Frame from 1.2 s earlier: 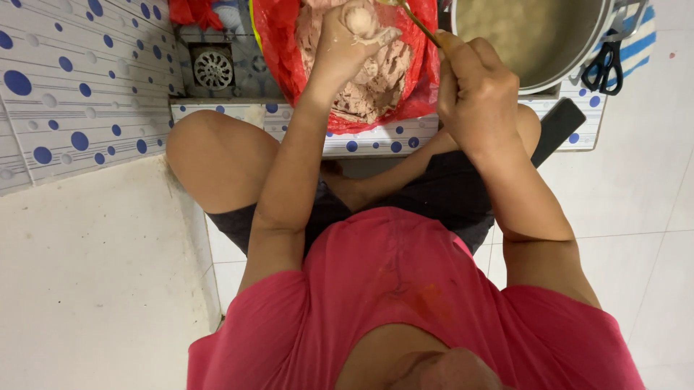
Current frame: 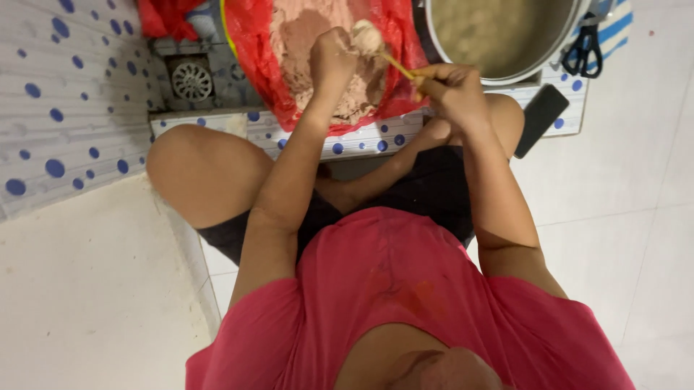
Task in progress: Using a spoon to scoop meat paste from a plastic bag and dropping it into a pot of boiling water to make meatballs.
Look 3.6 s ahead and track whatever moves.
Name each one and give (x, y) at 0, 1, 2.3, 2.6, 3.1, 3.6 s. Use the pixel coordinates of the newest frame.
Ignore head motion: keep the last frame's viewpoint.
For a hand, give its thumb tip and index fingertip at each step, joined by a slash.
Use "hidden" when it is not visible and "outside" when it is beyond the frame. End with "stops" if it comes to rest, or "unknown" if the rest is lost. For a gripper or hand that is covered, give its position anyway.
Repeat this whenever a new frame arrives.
golden spoon: (395, 64) (494, 35) (493, 27) stops
left hand: (346, 54)/(353, 48) (349, 80)/(337, 44) (359, 20)/outside (338, 13)/(339, 22) (353, 30)/(332, 19) (340, 10)/(335, 35)
right hand: (416, 79)/(410, 77) (509, 59)/(500, 51) (497, 51)/(494, 43) stops

